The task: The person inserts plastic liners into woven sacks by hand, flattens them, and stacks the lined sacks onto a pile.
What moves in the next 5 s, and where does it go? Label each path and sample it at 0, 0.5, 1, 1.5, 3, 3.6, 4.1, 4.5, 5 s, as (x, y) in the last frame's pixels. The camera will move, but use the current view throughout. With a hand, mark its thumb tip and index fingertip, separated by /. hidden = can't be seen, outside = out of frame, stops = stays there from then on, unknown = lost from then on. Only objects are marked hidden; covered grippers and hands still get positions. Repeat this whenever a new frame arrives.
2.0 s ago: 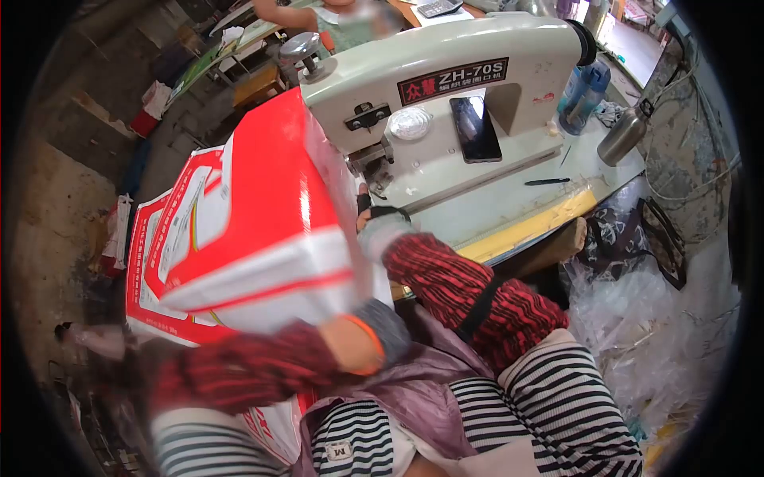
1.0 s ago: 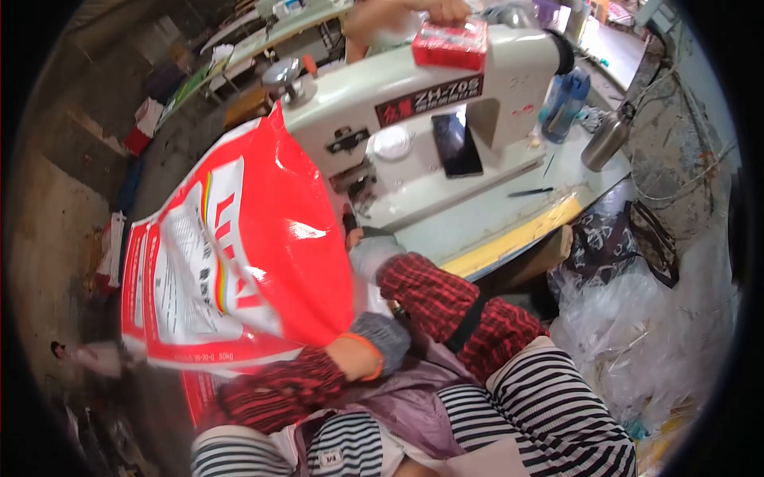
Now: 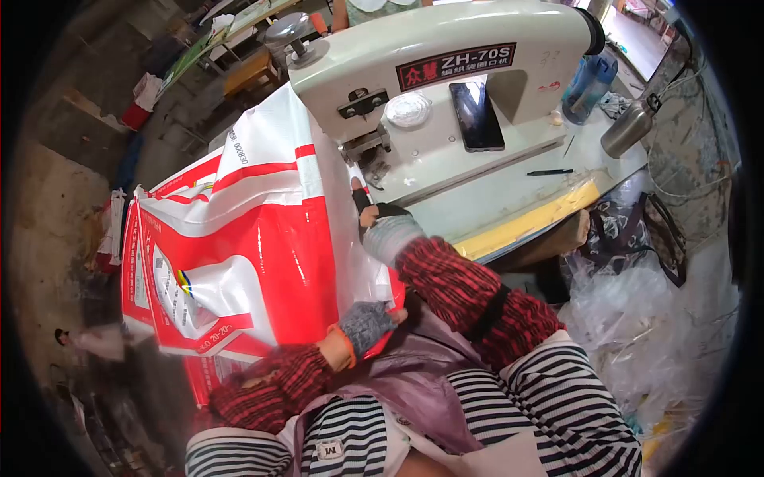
red and white woven sack: (257, 250) (247, 244) (245, 248) (250, 247) (217, 209) (187, 237) (172, 280) (128, 347) (230, 353)
left hand: (404, 317)/(385, 319) (342, 265)/(337, 249) (347, 295)/(353, 269) (359, 268)/(348, 250) (355, 229)/(347, 218) (352, 261)/(350, 250) (96, 262)/(102, 265) (113, 391)/(114, 387) (228, 410)/(221, 413)
right hand: (376, 227)/(371, 210) (403, 321)/(387, 300) (391, 313)/(384, 298) (394, 314)/(385, 300) (357, 212)/(359, 229) (299, 223)/(298, 212) (412, 323)/(406, 310) (355, 303)/(337, 304) (308, 317)/(300, 303)

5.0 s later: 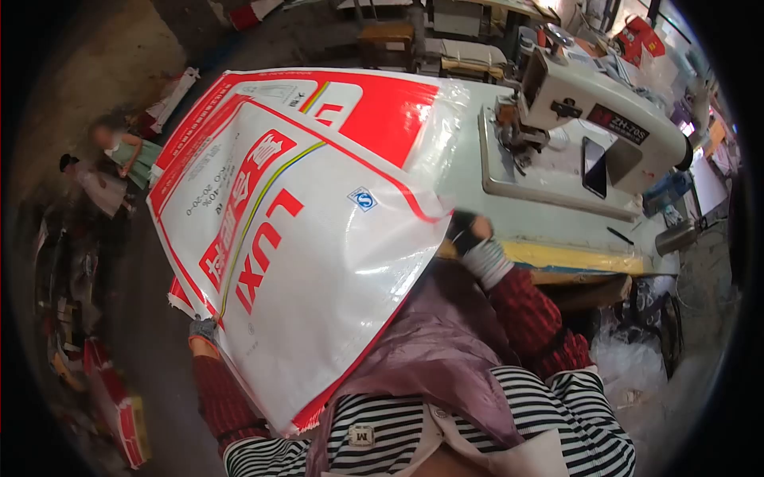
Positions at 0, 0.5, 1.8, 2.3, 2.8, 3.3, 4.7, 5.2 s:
red and white woven sack: (286, 244) (279, 223) (223, 332) (269, 312) (248, 305) (241, 291) hidden hidden
left hand: (220, 309)/(206, 310) (355, 180)/(359, 174) (234, 441)/(233, 442) (270, 402)/(273, 410) (281, 401)/(285, 409) (217, 310)/(209, 303) unknown
right hand: (441, 235)/(434, 220) (443, 209)/(434, 196) (309, 299)/(307, 287) (379, 283)/(381, 280) (365, 276)/(369, 275) (412, 292)/(416, 292) (556, 444)/(557, 441) (523, 424)/(523, 421)

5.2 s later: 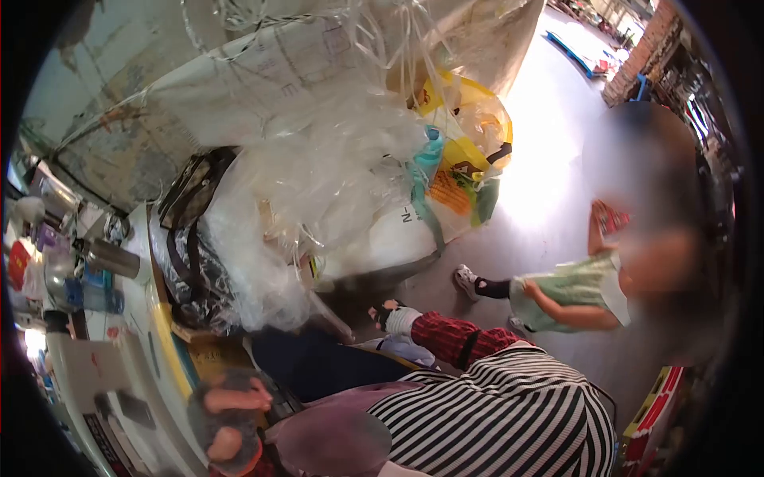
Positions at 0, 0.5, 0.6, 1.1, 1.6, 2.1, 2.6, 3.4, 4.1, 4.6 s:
left hand: (226, 443)/(247, 399) (270, 374)/(288, 358) (265, 368)/(283, 354) (282, 326)/(290, 321) (297, 323)/(299, 322) (306, 339)/(304, 336) (303, 338)/(300, 334) (313, 343)/(310, 342) (315, 357)/(310, 355) (310, 370)/(304, 369)
right hand: (377, 305)/(374, 308) (403, 255)/(400, 252) (413, 237)/(410, 231) (498, 123)/(498, 113) (472, 153)/(480, 148) (488, 139)/(493, 142) (497, 131)/(506, 121) (466, 128)/(469, 124) (501, 113)/(500, 102) (490, 99)/(499, 83)

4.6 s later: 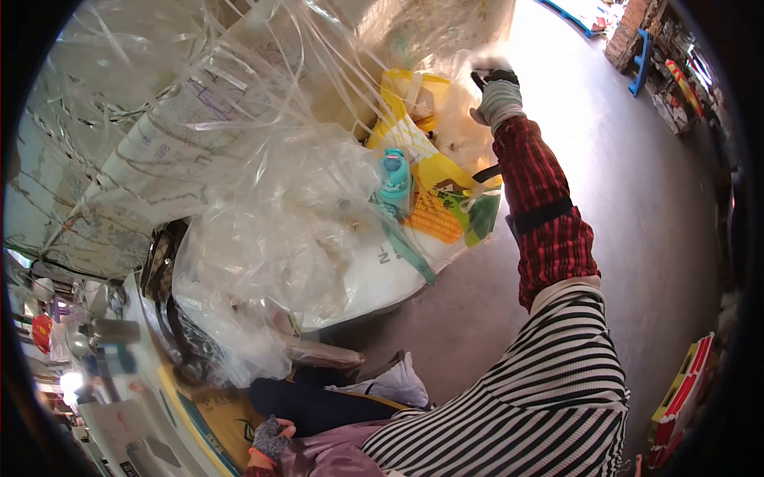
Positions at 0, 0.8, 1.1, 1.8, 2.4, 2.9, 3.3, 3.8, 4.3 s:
clear plastic bag with food: (468, 107) (452, 123) (452, 123) (404, 104) (351, 109) (196, 474) hidden hidden hidden
left hand: (293, 426)/(290, 424) (302, 419)/(297, 415) (303, 426)/(299, 420) (291, 452)/(286, 446) (270, 463)/(263, 453) outside unknown
right hand: (465, 97)/(476, 71) (378, 236)/(384, 210) (351, 241)/(357, 223) (329, 218)/(326, 185) (236, 275)/(198, 259) unknown

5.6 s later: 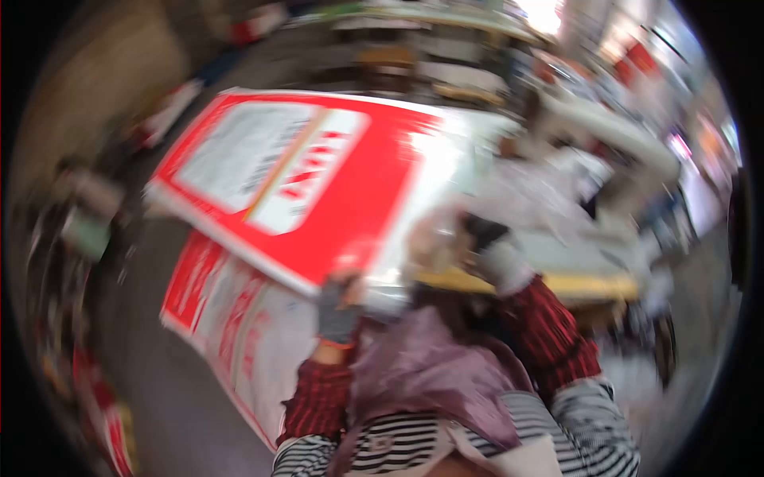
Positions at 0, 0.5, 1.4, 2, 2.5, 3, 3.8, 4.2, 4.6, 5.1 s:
clear plastic bag with food: (477, 221) (638, 380) hidden (698, 327) (691, 273) (690, 261) stops
stainless steel bottle: (670, 250) (670, 250) (670, 250) (670, 250) (670, 250) (670, 250) (669, 232) stops
left hand: (357, 279)/(357, 274) (536, 284)/(533, 278) (594, 351)/(595, 342) (521, 295)/(519, 289) (504, 273)/(497, 271) (491, 276)/(486, 274) (521, 248)/(516, 250) (494, 235)/(489, 237) (418, 220)/(415, 218) (416, 203)/(410, 208)
right hand: (461, 248)/(457, 222) (614, 375)/(626, 365) unknown

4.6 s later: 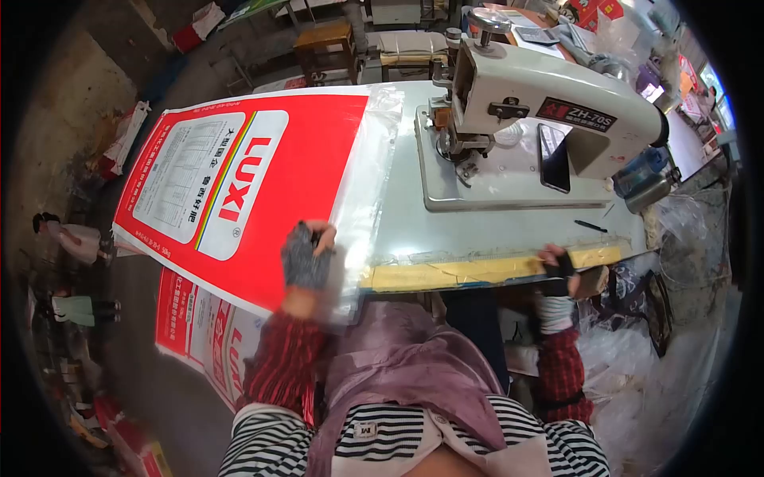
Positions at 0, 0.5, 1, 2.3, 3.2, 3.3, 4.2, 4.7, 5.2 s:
red and white woven sack: (233, 191) (228, 188) (227, 178) (247, 226) (261, 249) (260, 250) (224, 311) (179, 339) (198, 333)
left hand: (332, 229)/(329, 227) (337, 203)/(334, 208) (299, 187)/(299, 193) (231, 234)/(230, 242) (233, 354)/(231, 343) (227, 355)/(225, 345) (289, 341)/(275, 324) (194, 420)/(167, 407) (152, 425)/(156, 411)
right hand: (546, 257)/(547, 248) (392, 223)/(386, 231) (354, 191)/(354, 200) (399, 316)/(400, 309) (444, 221)/(446, 204) (384, 282)/(374, 273) (397, 286)/(380, 275) (377, 313)/(354, 303) (396, 317)/(376, 309)

